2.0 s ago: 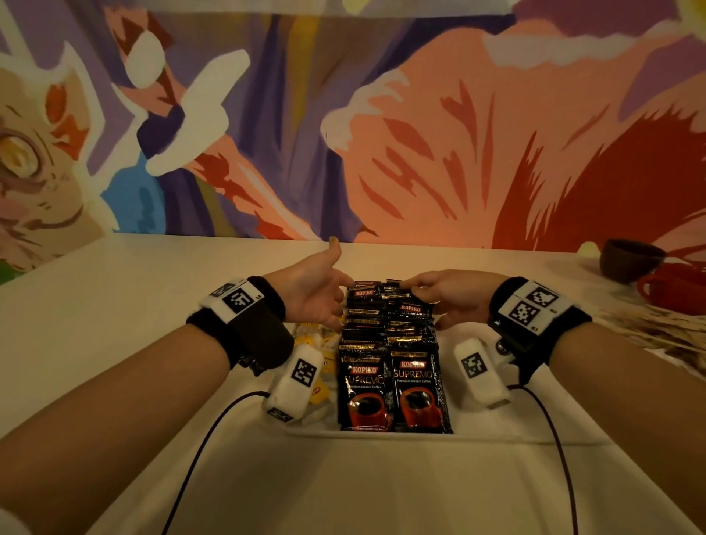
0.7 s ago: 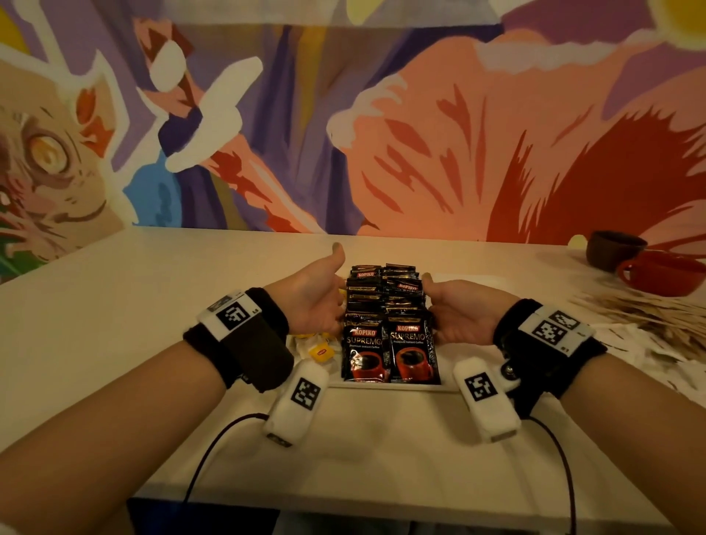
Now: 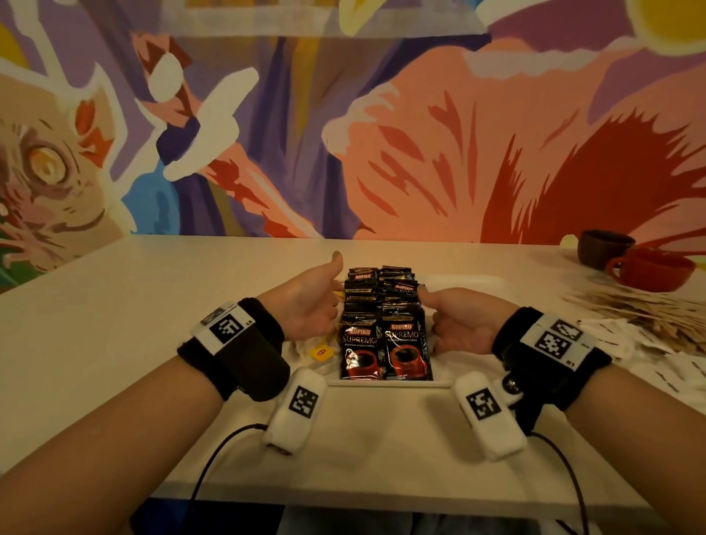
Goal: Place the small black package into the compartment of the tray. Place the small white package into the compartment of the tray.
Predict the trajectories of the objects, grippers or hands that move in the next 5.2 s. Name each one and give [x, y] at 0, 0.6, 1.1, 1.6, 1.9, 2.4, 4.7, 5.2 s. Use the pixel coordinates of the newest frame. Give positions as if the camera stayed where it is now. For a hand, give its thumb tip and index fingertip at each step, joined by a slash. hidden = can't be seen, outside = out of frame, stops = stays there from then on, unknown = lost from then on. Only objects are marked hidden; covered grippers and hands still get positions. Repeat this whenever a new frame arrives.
bunch of white sugar packets: hidden hidden hidden hidden hidden hidden [682, 385] [669, 377]
left hand: [343, 258]/[356, 294] [332, 232]/[342, 273] [384, 267]/[384, 270] [389, 276]/[391, 274] [386, 278]/[388, 278] [339, 242]/[344, 269] unknown
right hand: [411, 296]/[399, 312] [411, 246]/[397, 279] [411, 291]/[416, 289] [416, 287]/[412, 279] [414, 286]/[413, 276] [429, 267]/[426, 291] [685, 369]/outside [684, 396]/[685, 398]

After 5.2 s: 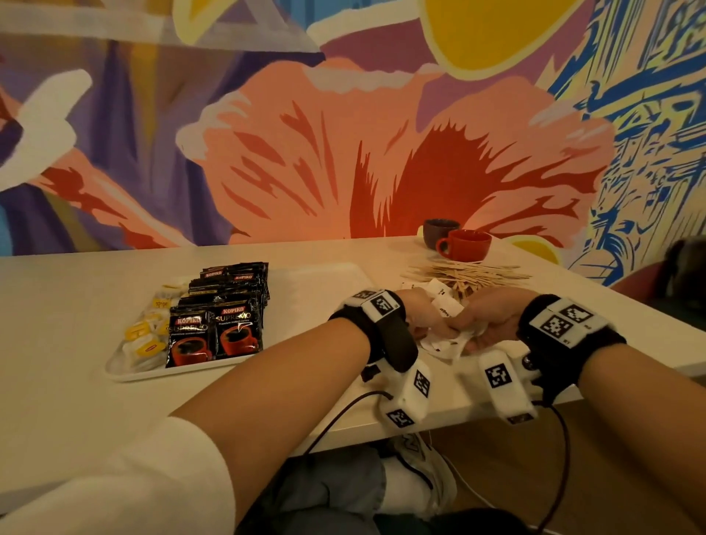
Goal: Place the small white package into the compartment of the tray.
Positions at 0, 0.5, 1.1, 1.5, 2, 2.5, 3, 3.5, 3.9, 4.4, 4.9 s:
bunch of white sugar packets: [445, 320] [432, 272] [324, 251] [325, 252] [343, 239] [303, 259] [249, 236] [212, 202] [176, 196] [178, 202] [199, 205]
white sugar packet: hidden hidden hidden hidden [316, 300] [316, 300] [316, 300] [316, 298] [293, 258] [285, 279] [257, 257]
white sugar packet: hidden hidden hidden hidden hidden hidden hidden [232, 213] [199, 205] [201, 213] [225, 215]
left hand: [462, 341]/[442, 328] [418, 251]/[422, 262] [311, 237]/[326, 242] [307, 240]/[332, 244] [282, 238]/[309, 245] [285, 220]/[312, 226] [262, 216]/[264, 207] [228, 196]/[237, 185] [194, 192]/[193, 189] [196, 202]/[195, 197] [215, 202]/[218, 201]
right hand: [452, 332]/[450, 333] [432, 265]/[427, 259] [322, 255]/[324, 242] [323, 245]/[317, 240] [341, 240]/[340, 231] [285, 243]/[296, 247] [319, 256]/[320, 259] [318, 307]/[327, 297] [308, 254]/[306, 249] [289, 281]/[293, 279] [248, 191]/[252, 202]

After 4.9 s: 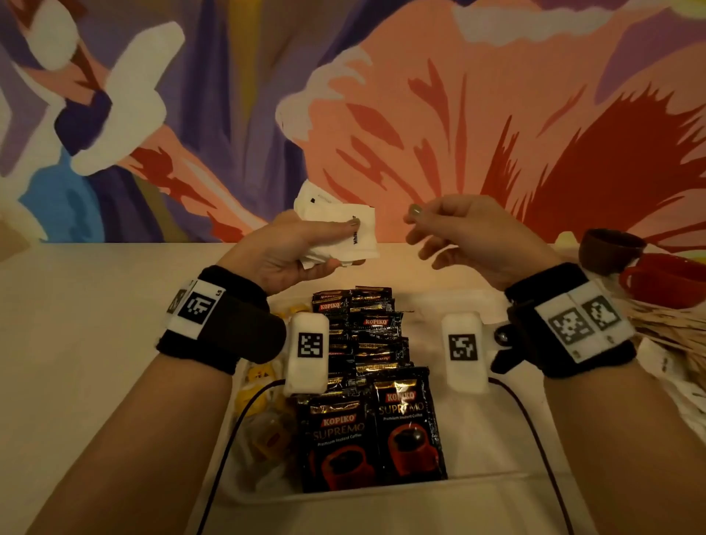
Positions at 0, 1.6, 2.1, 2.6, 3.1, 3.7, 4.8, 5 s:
bunch of white sugar packets: [334, 226] [315, 229] [327, 228] [325, 233] [332, 234] [352, 241] [341, 241] [346, 245]
white sugar packet: [352, 231] [426, 308] [426, 308] hidden hidden hidden hidden hidden
white sugar packet: hidden [330, 239] [368, 251] [426, 300] [412, 319] stops
white sugar packet: hidden hidden hidden [336, 233] [345, 236] [387, 251] [442, 322] [442, 322]
left hand: [358, 224]/[358, 220] [328, 224]/[342, 216] [361, 236]/[366, 220] [332, 194]/[357, 221] [342, 224]/[357, 224] [379, 231]/[381, 240] [369, 238]/[368, 218] [379, 249]/[379, 229]
right hand: [409, 211]/[406, 224] [425, 283]/[446, 290] [381, 247]/[377, 232] [438, 299]/[430, 287] [418, 308]/[430, 300] [389, 260]/[388, 239] [420, 250]/[418, 248] [400, 237]/[392, 239]

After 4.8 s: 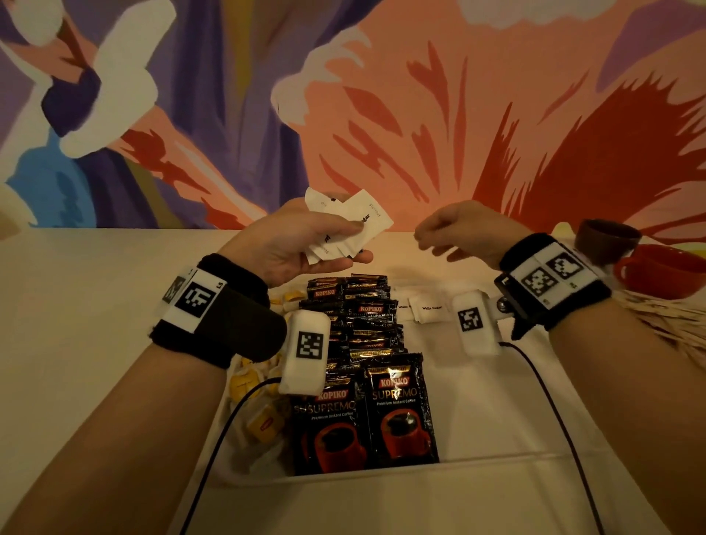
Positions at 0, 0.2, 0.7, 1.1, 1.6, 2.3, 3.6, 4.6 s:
white sugar packet: [364, 220] [374, 229] [432, 270] [421, 312] [415, 320] [415, 320] [415, 320] hidden
white sugar packet: hidden hidden hidden [354, 230] [376, 240] [421, 223] [437, 324] hidden
white sugar packet: hidden hidden hidden hidden hidden [347, 227] [391, 234] [436, 322]
left hand: [364, 223]/[364, 203] [374, 234]/[375, 214] [355, 231]/[367, 206] [361, 229]/[371, 214] [367, 245]/[379, 215] [350, 223]/[361, 203] [337, 170]/[360, 205] [347, 213]/[357, 214]
right hand: [416, 237]/[414, 235] [396, 223]/[387, 225] [449, 274]/[451, 267] [439, 317]/[437, 305] [395, 218]/[393, 229] [426, 229]/[415, 217] [408, 242]/[405, 226] [449, 319]/[448, 313]

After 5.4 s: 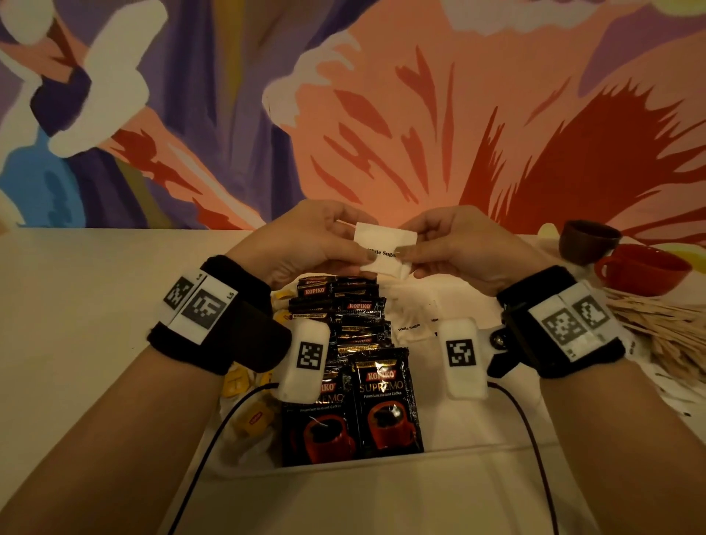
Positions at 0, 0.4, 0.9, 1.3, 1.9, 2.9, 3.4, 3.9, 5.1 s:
white sugar packet: [384, 249] [431, 308] [428, 334] [428, 334] [428, 334] hidden hidden hidden hidden
bunch of white sugar packets: hidden hidden hidden [682, 397] [681, 394] [662, 348] [524, 255] [389, 225] [344, 266]
left hand: [375, 260]/[382, 228] [368, 239]/[380, 222] [423, 198]/[434, 194] [643, 362]/[636, 353] [583, 401]/[597, 380] [617, 302]/[634, 314] [501, 231]/[512, 199] [395, 182]/[427, 191] [363, 244]/[374, 238]
right hand: [397, 259]/[391, 243] [448, 307]/[438, 304] [475, 285]/[462, 278] [701, 337]/[669, 336] [700, 395]/[678, 389] [669, 332]/[638, 315] [492, 236]/[474, 221] [372, 219]/[377, 193] [448, 323]/[442, 307]

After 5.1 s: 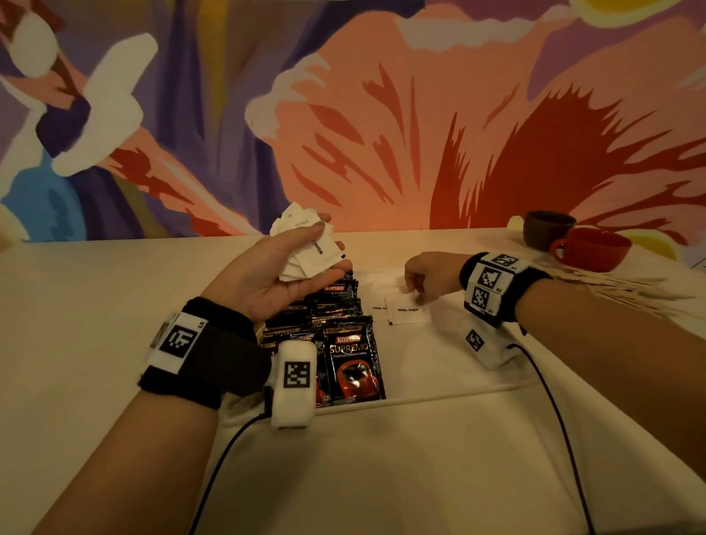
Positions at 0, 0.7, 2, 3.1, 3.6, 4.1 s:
bunch of white sugar packets: [306, 242] [321, 246] [322, 246] [324, 249] [322, 250] [327, 255]
white sugar packet: [320, 253] [347, 257] [388, 307] [382, 318] stops
white sugar packet: hidden hidden [338, 248] [357, 273] [376, 264] [415, 309]
left hand: [325, 227]/[335, 221] [351, 252]/[349, 236] [330, 236]/[349, 232] [360, 262]/[357, 245] [362, 266]/[356, 255] [340, 256]/[349, 242]
right hand: [415, 302]/[410, 289] [363, 223]/[356, 225] [398, 313]/[402, 299] [362, 265]/[356, 248] [389, 269]/[381, 245] [429, 310]/[422, 300]

